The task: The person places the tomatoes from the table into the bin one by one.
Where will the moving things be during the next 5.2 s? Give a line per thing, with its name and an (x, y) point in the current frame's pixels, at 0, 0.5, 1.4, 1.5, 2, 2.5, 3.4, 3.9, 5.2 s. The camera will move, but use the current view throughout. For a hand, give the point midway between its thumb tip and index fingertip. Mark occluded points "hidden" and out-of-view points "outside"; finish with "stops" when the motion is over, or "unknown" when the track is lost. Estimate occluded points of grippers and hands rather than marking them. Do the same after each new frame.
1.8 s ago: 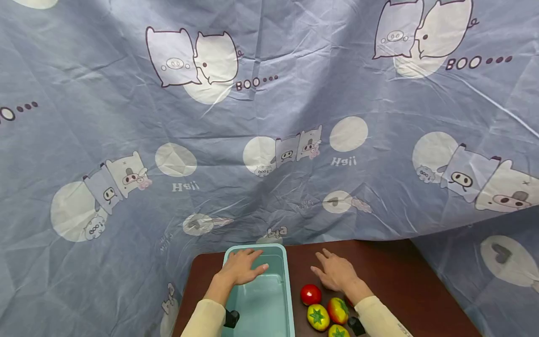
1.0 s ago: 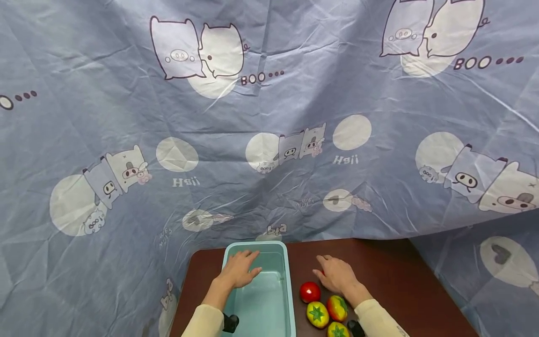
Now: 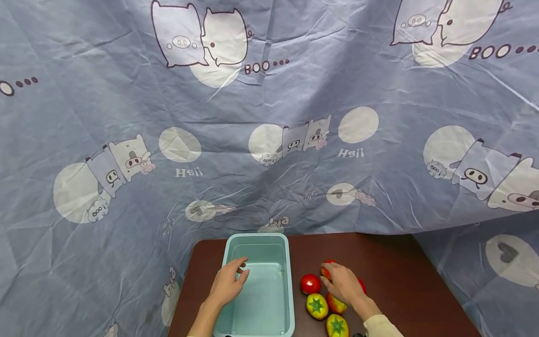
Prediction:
yellow-red tomato with green stem: (337, 327) (337, 327) (337, 327) (337, 327) (337, 327) (336, 322) (334, 320) (335, 318) (294, 272)
left hand: (255, 265) (237, 272) (217, 306) (218, 310) (220, 321) (222, 325) stops
right hand: (327, 273) (328, 280) (340, 293) (342, 296) (344, 312) (343, 324) (341, 323) (341, 322) (301, 291)

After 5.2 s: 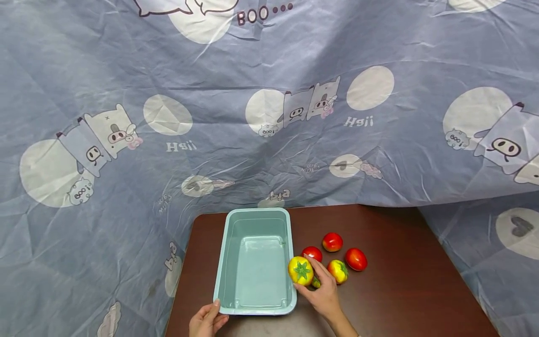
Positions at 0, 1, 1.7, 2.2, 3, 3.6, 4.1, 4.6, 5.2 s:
yellow-red tomato with green stem: (301, 271) (259, 299) stops
yellow-red tomato with green stem: (317, 282) (317, 282) (317, 282) (317, 276) (313, 277) (312, 280) (312, 281) (314, 276) (306, 257)
right hand: (305, 271) (298, 272) (316, 274) (318, 271) (319, 276) (317, 279) (321, 281) (324, 276) (317, 256)

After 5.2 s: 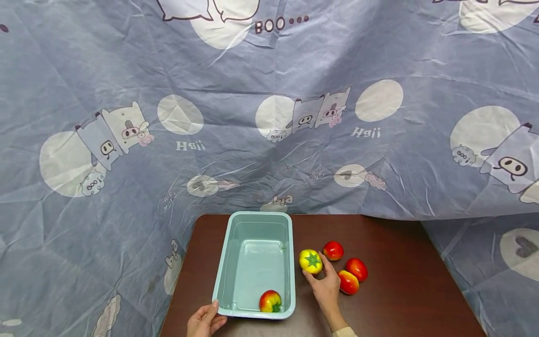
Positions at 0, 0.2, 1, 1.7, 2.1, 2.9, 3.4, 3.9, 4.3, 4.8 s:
yellow-red tomato with green stem: (311, 261) (307, 258) (292, 256) (281, 255) (241, 242) stops
yellow-red tomato with green stem: (348, 282) (348, 282) (348, 282) (348, 282) (348, 282) (343, 278) (344, 278) (342, 279) (339, 282) (333, 275)
right hand: (318, 263) (315, 259) (299, 257) (295, 259) (319, 264) (360, 278) (361, 281) (355, 280) (351, 284) (343, 276)

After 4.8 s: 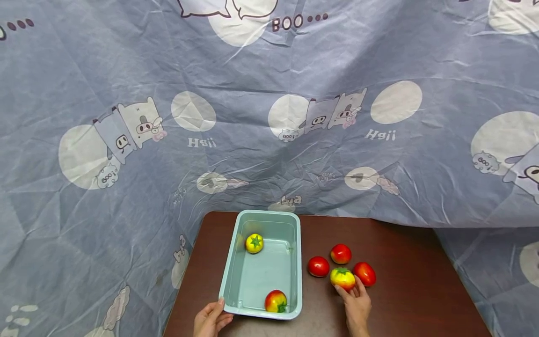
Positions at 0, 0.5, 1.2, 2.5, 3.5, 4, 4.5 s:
yellow-red tomato with green stem: (343, 279) (335, 269) (316, 261) (280, 244) stops
right hand: (352, 280) (345, 271) (326, 264) (319, 266) (378, 269) (374, 274) (372, 274)

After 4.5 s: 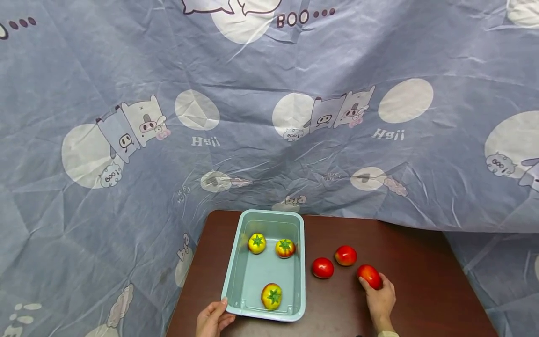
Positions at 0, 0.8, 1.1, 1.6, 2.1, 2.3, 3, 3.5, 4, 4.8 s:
red tomato: (369, 277) (356, 265) (345, 257) (328, 253) (306, 254) (300, 255) (284, 263) stops
right hand: (378, 277) (362, 263) (352, 255) (337, 250) (314, 253) (308, 254) (320, 253) (330, 261) (334, 266) (336, 275)

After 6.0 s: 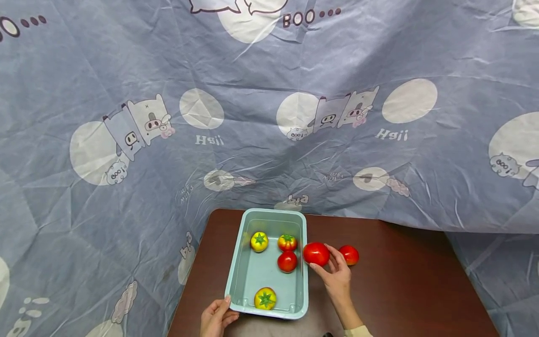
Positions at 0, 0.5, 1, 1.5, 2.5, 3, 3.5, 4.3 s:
red tomato: (316, 254) (301, 258) (281, 280) stops
red tomato: (349, 255) (349, 255) (349, 255) (345, 253) (336, 268) (336, 271) (336, 261) (321, 252)
right hand: (326, 255) (312, 257) (321, 257) (352, 249) (344, 268) (344, 271) (345, 262) (333, 254)

